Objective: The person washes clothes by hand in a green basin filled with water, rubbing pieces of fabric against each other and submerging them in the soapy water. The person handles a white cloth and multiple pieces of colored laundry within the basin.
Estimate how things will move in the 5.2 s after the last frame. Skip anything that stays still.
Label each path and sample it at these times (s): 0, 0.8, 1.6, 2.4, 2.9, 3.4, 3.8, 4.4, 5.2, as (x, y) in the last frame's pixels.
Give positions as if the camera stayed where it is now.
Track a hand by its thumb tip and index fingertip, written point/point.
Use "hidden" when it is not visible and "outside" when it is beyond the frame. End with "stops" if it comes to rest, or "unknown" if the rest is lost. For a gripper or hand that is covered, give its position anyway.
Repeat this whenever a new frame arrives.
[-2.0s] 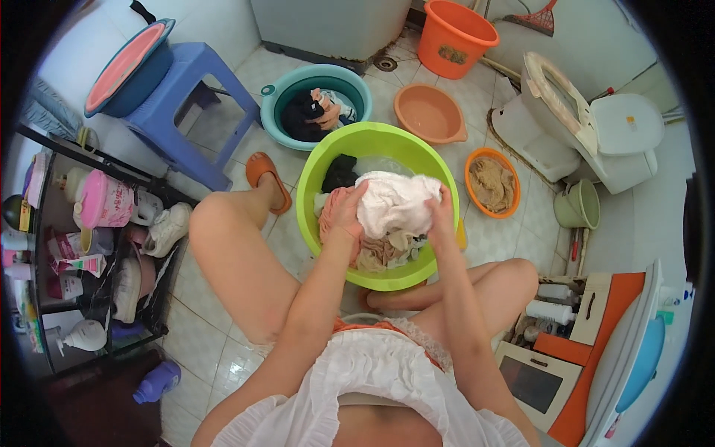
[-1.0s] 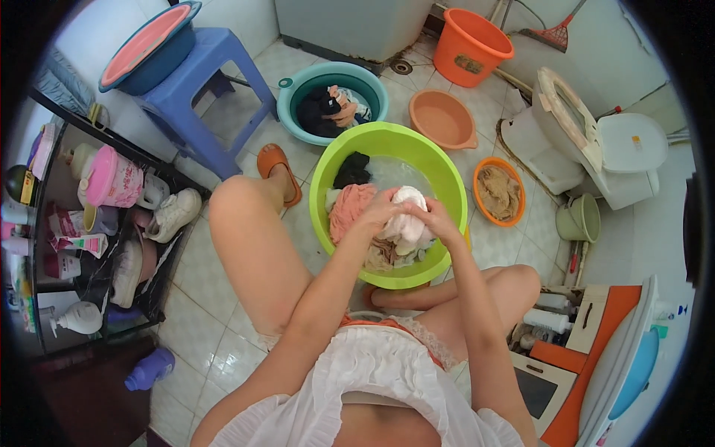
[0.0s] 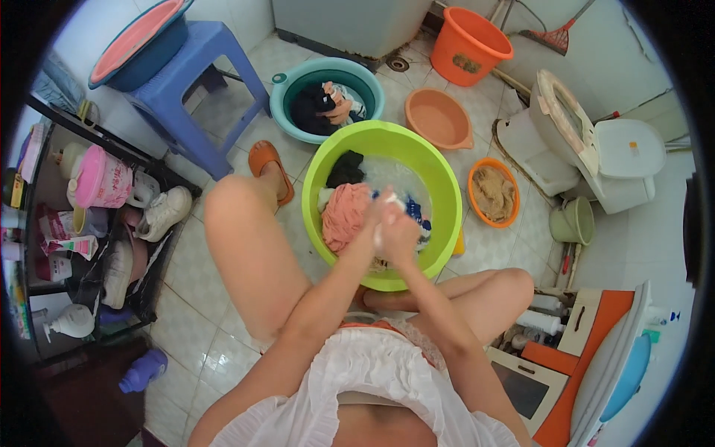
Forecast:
white cloth: (390, 212) (425, 201) (396, 210) (410, 217) (429, 201) (388, 216) (412, 203) (385, 207) (405, 186)
left hand: (389, 187)/(405, 198) (409, 199)/(408, 194) (386, 183)/(399, 181) (412, 197)/(416, 196) (394, 201)/(397, 194) (389, 198)/(403, 200) (404, 172)/(404, 175) (381, 209)/(373, 203) (404, 187)/(402, 177)
right hand: (387, 209)/(389, 217) (448, 195)/(448, 196) (406, 201)/(412, 186) (420, 187)/(419, 191) (451, 193)/(451, 176) (394, 197)/(404, 202) (423, 171)/(430, 174) (393, 207)/(395, 191) (410, 191)/(416, 184)

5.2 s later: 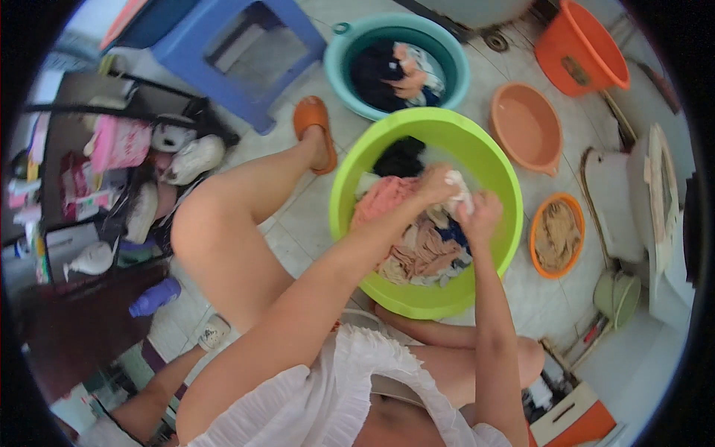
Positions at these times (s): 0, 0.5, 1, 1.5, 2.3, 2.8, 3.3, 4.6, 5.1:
white cloth: (458, 192) (435, 210) (446, 195) (435, 192) (433, 214) (451, 213) (439, 193) (436, 203) (442, 179)
left hand: (457, 193)/(459, 179) (424, 205)/(427, 197) (434, 197)/(438, 181) (427, 186)/(429, 175) (445, 195)/(458, 203) (436, 205)/(445, 195) (422, 199)/(436, 187) (421, 190)/(439, 181) (433, 168)/(431, 160)
right hand: (462, 201)/(471, 195) (437, 202)/(448, 190) (446, 209)/(457, 191) (442, 190)/(446, 179) (442, 207)/(448, 210) (463, 216)/(460, 206) (452, 226)/(461, 202) (440, 226)/(451, 195) (445, 202)/(461, 186)

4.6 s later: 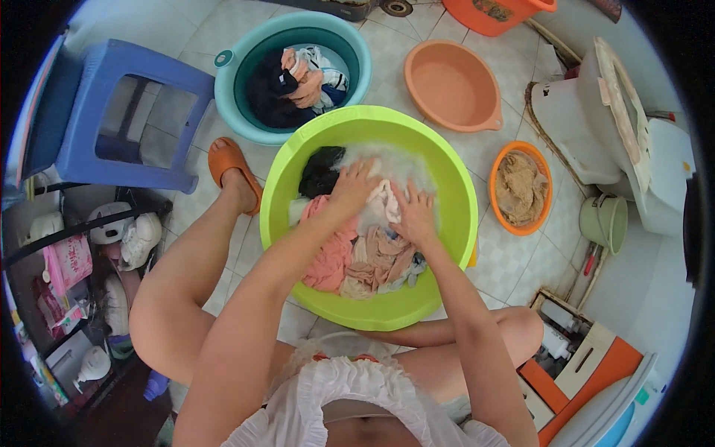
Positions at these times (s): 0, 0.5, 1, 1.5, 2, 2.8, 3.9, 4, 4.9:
white cloth: (384, 199) (384, 172) (387, 200) (395, 177) (396, 186) (384, 211) (383, 184) (380, 191) (390, 180)
left hand: (365, 190)/(381, 175) (371, 164)/(367, 155) (379, 178)/(398, 182) (380, 181)/(377, 162) (374, 198)/(374, 196) (391, 179)/(403, 185) (370, 147)/(383, 152) (381, 155)/(396, 163) (378, 192)/(373, 182)
right hand: (396, 220)/(398, 186) (394, 194)/(406, 172) (374, 213)/(391, 207) (410, 211)/(424, 192) (396, 210)/(391, 188) (381, 204)/(392, 194) (375, 189)/(384, 177) (361, 207)/(376, 188) (387, 194)/(396, 180)

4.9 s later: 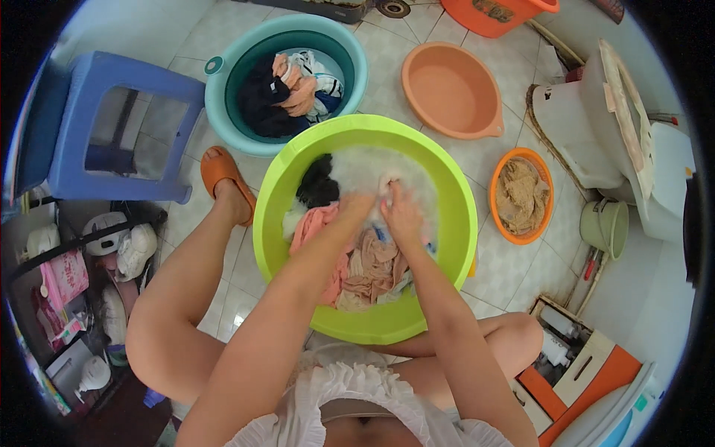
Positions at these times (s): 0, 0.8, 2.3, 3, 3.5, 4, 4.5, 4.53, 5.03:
white cloth: (389, 188) (392, 207) (395, 197) (387, 203) (384, 181) (375, 196) (392, 182) (393, 180) (411, 199)
left hand: (376, 201)/(371, 190) (388, 175)/(401, 184) (376, 201)/(373, 199) (385, 186)/(393, 179) (373, 197)/(366, 189) (373, 163)/(394, 173) (377, 202)/(373, 190) (379, 204)/(374, 194) (384, 181)/(392, 189)
right hand: (385, 203)/(395, 188) (374, 207)/(386, 209) (397, 204)/(401, 187) (393, 201)/(402, 191) (398, 209)/(403, 182) (365, 211)/(376, 198) (402, 212)/(401, 188) (403, 210)/(403, 189) (405, 214)/(413, 179)

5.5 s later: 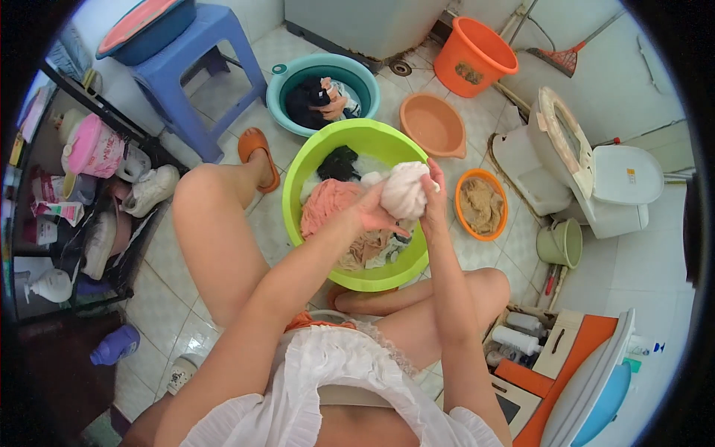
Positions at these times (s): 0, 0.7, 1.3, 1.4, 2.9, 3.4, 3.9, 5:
white cloth: (404, 190) (398, 194) (376, 189) (375, 188) (379, 194) (380, 222) (379, 232) (367, 192)
left hand: (392, 176)/(409, 186) (382, 186)/(392, 189) (385, 180)/(391, 181) (385, 181)/(389, 183) (394, 187)/(391, 176) (392, 183)/(404, 208) (389, 196)/(390, 207) (382, 167)/(380, 166)
right hand: (420, 177)/(423, 161) (414, 174)/(409, 170) (385, 210)/(400, 176) (383, 212)/(397, 179) (363, 219)/(358, 218) (410, 176)/(396, 158) (387, 173)/(381, 168) (384, 184)/(398, 165)

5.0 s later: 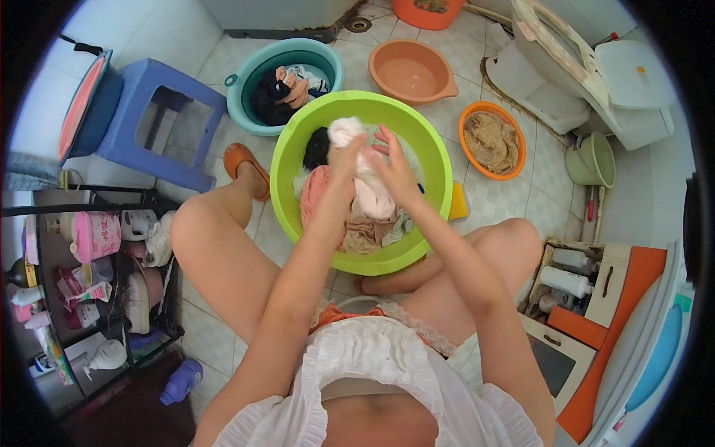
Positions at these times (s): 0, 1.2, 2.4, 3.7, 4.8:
white cloth: (362, 168) (363, 163) (306, 66) stops
tan-brown garment: (363, 229) (363, 229) (373, 208) (428, 170) (443, 156)
cream garment: (356, 244) (356, 244) (356, 244) (325, 176) (368, 222)
dark blue garment: (400, 185) (400, 185) (400, 185) (400, 185) (391, 148)
salmon pink garment: (318, 199) (318, 199) (332, 203) (338, 217) (338, 217)
left hand: (366, 138)/(365, 136) (363, 156)/(349, 142) (342, 205)/(339, 181) (298, 159)/(308, 156) (341, 140)/(350, 149)
right hand: (367, 159)/(379, 131) (381, 153)/(385, 156) (386, 213)/(382, 197) (432, 145)/(431, 151) (449, 139)/(445, 148)

